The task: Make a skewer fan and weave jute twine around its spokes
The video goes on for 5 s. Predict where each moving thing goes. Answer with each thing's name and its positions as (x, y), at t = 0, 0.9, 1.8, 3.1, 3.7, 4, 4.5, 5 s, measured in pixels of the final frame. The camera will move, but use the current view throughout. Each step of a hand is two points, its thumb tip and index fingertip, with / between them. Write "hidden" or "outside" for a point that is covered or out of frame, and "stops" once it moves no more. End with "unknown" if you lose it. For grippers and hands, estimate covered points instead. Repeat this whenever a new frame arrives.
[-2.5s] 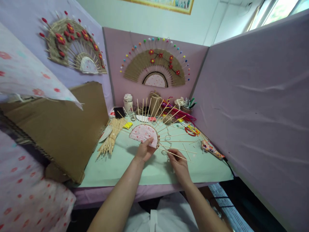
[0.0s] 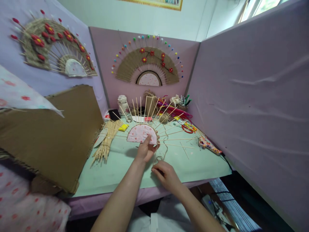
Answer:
skewer fan with pink semicircle base: (143, 132) (144, 133) (151, 137) (145, 138) (147, 141) (144, 137) (147, 134) (146, 135)
jute twine strand: (164, 152) (179, 144) (172, 137) (171, 143) (163, 138) (163, 138) (165, 139) (166, 137)
left hand: (151, 135)/(153, 133) (152, 137)/(153, 136) (158, 141)/(160, 141) (149, 143)/(152, 141) (153, 147)/(158, 147) (151, 143)/(153, 142) (158, 136)/(159, 135) (155, 138)/(158, 136)
right hand: (153, 170)/(152, 173) (190, 151)/(190, 152) (176, 135)/(175, 138) (179, 145)/(178, 145) (163, 136)/(161, 137) (168, 145)/(166, 141) (165, 142)/(166, 144) (168, 144)/(169, 138)

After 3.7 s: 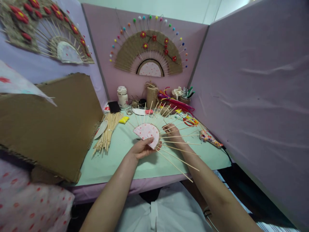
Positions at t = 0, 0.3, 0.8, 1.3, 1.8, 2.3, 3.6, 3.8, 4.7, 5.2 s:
skewer fan with pink semicircle base: (148, 133) (144, 130) (148, 126) (147, 127) (149, 133) (150, 134) (147, 133) (148, 134) stops
jute twine strand: (164, 131) (164, 130) (167, 131) (168, 129) (166, 128) (166, 129) (179, 133) (177, 130) (165, 124) (167, 124)
left hand: (154, 139)/(159, 139) (152, 135)/(154, 135) (159, 129)/(161, 127) (157, 130)/(159, 128) (155, 139)/(159, 139) (157, 141)/(160, 140) (153, 140)/(156, 139) stops
right hand: (164, 128)/(162, 129) (169, 137)/(168, 134) (166, 135)/(167, 137) (169, 136)/(171, 130) (163, 141)/(160, 140) (164, 138)/(163, 139) (193, 131)/(194, 130) (185, 129)/(185, 128) (167, 123)/(167, 125) (171, 122)/(170, 124)

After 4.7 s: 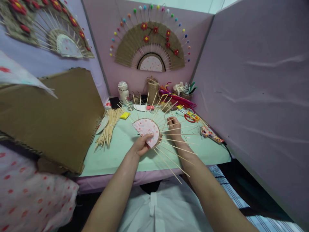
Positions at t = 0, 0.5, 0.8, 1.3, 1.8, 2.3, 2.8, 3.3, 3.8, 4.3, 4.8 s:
jute twine strand: (166, 120) (167, 120) (167, 120) (174, 123) (176, 122) (160, 120) (165, 120) (167, 120) (165, 120) (176, 121) (179, 118)
left hand: (154, 135)/(157, 132) (154, 136)/(157, 133) (154, 136)/(157, 133) (149, 131)/(151, 128) (152, 134)/(155, 131) (154, 137)/(158, 134) (155, 139)/(158, 135) (155, 140)/(157, 134) (154, 140)/(159, 133) (152, 136)/(156, 130) (153, 138)/(158, 132)
right hand: (168, 119)/(167, 120) (171, 117)/(171, 119) (171, 117)/(171, 119) (188, 124)/(188, 122) (186, 121)/(188, 120) (159, 117)/(160, 117) (166, 118)/(166, 118) (169, 116)/(169, 116) (167, 117)/(167, 117) (186, 121)/(185, 120) (191, 117)/(190, 117)

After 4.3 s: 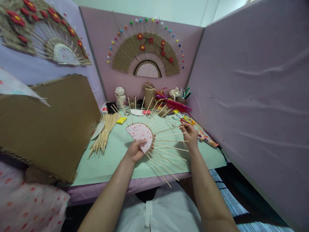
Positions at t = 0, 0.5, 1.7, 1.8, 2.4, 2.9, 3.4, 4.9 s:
skewer fan with pink semicircle base: (143, 135) (146, 135) (145, 138) (145, 138) (143, 136) (145, 137) (144, 136) (145, 141)
jute twine strand: (172, 126) (174, 123) (158, 125) (159, 125) (163, 122) (171, 124) (173, 121) hidden
left hand: (148, 142)/(152, 135) (149, 144)/(154, 138) (147, 147)/(151, 136) (147, 146)/(151, 135) (148, 145)/(150, 132) (147, 146)/(152, 136) (147, 145)/(151, 133) (142, 141)/(152, 137)
right hand: (181, 126)/(181, 125) (186, 122)/(185, 122) (159, 121)/(159, 122) (159, 121)/(159, 122) (166, 119)/(167, 121) (182, 120)/(183, 119) (183, 117)/(185, 114) unknown

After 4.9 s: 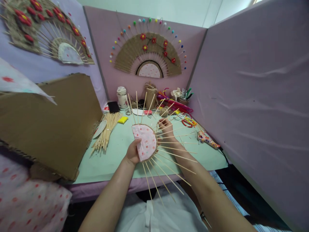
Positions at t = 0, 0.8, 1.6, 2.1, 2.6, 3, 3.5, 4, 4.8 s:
jute twine strand: hidden (160, 128) (165, 126) (170, 118) (170, 119) (157, 123) (152, 124) (153, 127) (155, 126)
left hand: (143, 141)/(153, 137) (145, 142)/(151, 135) (145, 141)/(150, 134) (144, 141)/(151, 133) (145, 142)/(152, 134) (146, 144)/(153, 138) (144, 145)/(151, 139) (144, 143)/(148, 136) (148, 146)/(151, 139)

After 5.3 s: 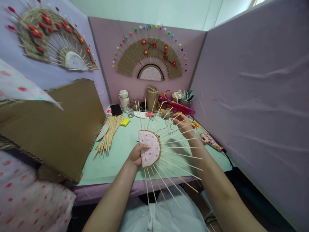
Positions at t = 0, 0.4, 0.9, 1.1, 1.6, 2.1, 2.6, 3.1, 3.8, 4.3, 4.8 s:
skewer fan with pink semicircle base: (151, 147) (150, 147) (150, 147) (150, 148) (150, 150) (149, 151) (148, 151) (149, 152) (150, 152) stops
jute twine strand: (168, 126) (172, 122) (173, 122) (171, 122) (154, 124) (152, 129) (153, 129) (156, 127) (161, 116) (159, 121) (151, 128)
left hand: (150, 148)/(153, 142) (149, 147)/(152, 141) (149, 147)/(153, 141) (149, 148)/(154, 142) (148, 151)/(154, 145) (142, 137)/(151, 139) (142, 137)/(153, 135) (147, 145)/(154, 143) (147, 145)/(154, 144) (148, 146)/(156, 145) (147, 149)/(154, 147)
right hand: (172, 119)/(173, 116) (183, 115)/(183, 110) (182, 110)/(184, 106) (174, 111)/(175, 110) (141, 126)/(142, 126) (151, 126)/(152, 126) (153, 126)/(154, 125) (156, 124)/(158, 124) (167, 107)/(167, 102) (160, 108)/(161, 107) (135, 134)/(137, 133)

